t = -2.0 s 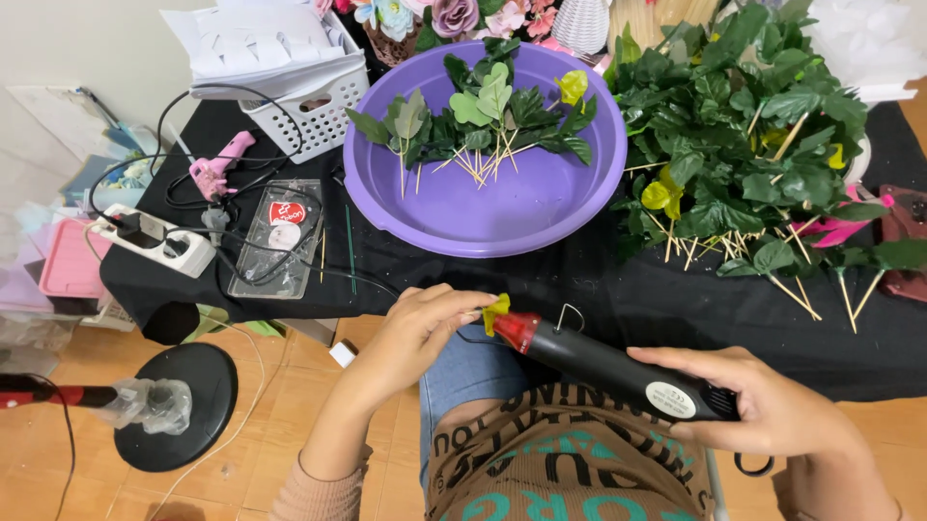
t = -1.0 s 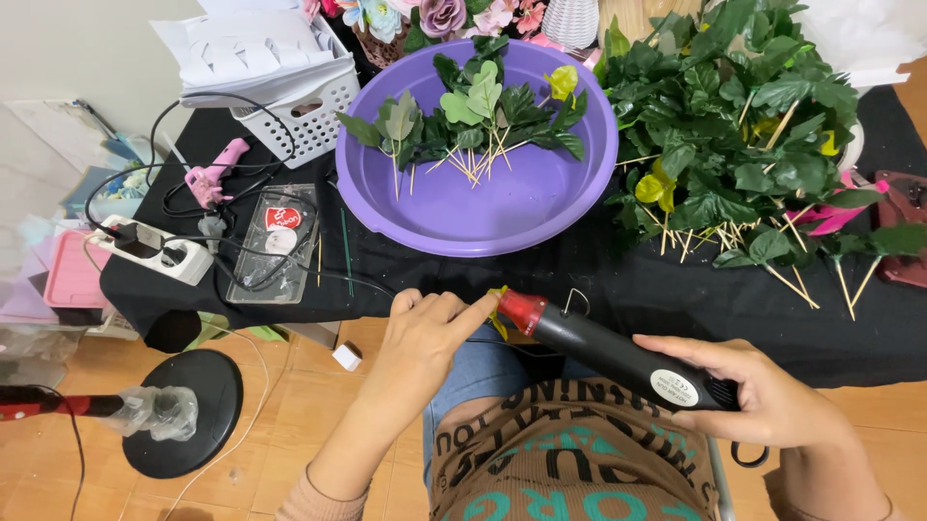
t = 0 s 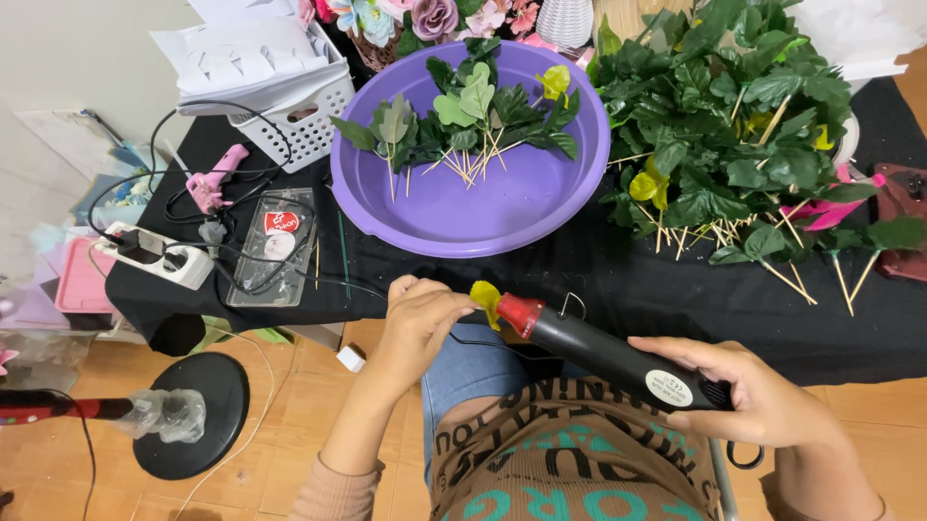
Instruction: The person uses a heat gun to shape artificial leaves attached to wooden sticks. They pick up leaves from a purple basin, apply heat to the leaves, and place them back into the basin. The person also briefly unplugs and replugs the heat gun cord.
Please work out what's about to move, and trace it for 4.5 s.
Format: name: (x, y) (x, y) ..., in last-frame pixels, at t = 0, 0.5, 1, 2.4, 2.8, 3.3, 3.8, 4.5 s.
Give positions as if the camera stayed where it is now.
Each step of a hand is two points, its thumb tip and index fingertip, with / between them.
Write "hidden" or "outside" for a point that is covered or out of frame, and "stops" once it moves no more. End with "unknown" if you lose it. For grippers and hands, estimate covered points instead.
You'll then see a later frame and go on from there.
black heat gun with red nozzle: (614, 359) (592, 340) (587, 308) (462, 289) (447, 267) (421, 255) (429, 253) (447, 269)
yellow artificial leaf on a wooden stick: (485, 301) (481, 292) (466, 287) (447, 290) (443, 295) (438, 296) (442, 293) (445, 293)
left hand: (467, 308)/(476, 307) (461, 293)/(465, 297) (448, 280)/(452, 287) (420, 273)/(433, 274) stops
right hand: (662, 421)/(632, 344) (637, 394)/(606, 325) (642, 351)/(598, 287) (486, 296)/(464, 279) (436, 273)/(461, 273) (397, 273)/(441, 256) (405, 269)/(441, 260) (433, 280)/(465, 268)

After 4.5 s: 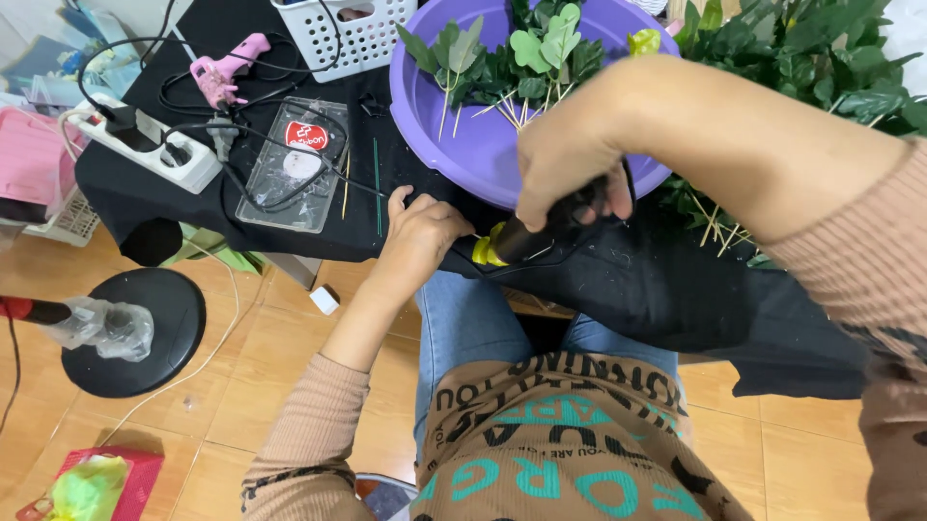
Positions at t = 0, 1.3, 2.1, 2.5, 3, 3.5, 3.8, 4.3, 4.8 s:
black heat gun with red nozzle: (547, 221) (672, 289) (641, 293) (587, 249) (562, 232) (564, 235) (566, 233) (555, 226) (619, 291)
yellow artificial leaf on a wooden stick: (485, 249) (532, 244) (502, 254) (494, 253) (492, 255) (493, 254) (494, 254) (495, 254) (485, 252)
left hand: (464, 225)/(474, 232) (493, 232)/(504, 243) (476, 272)/(477, 271) (465, 265)/(477, 263) (467, 268)/(473, 259) (467, 265)/(475, 258) stops
right hand: (532, 230)/(566, 225) (724, 335)/(685, 272) (693, 333)/(648, 273) (625, 271)/(581, 234) (544, 239)/(567, 241) (548, 242)/(576, 242) (547, 242)/(583, 238) (566, 236)/(559, 240) (680, 336)/(635, 271)

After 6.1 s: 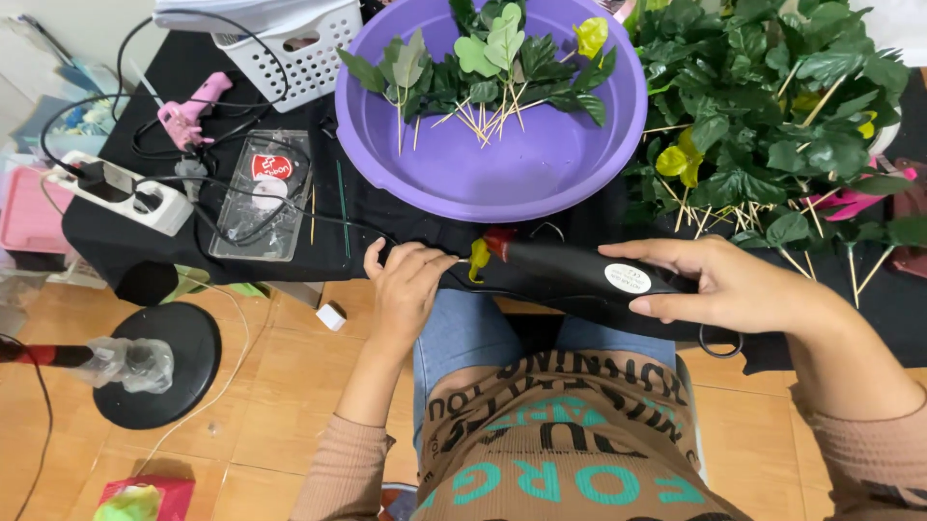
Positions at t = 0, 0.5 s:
black heat gun with red nozzle: (591, 269) (554, 270)
right hand: (641, 310)/(602, 251) (598, 290)/(553, 245)

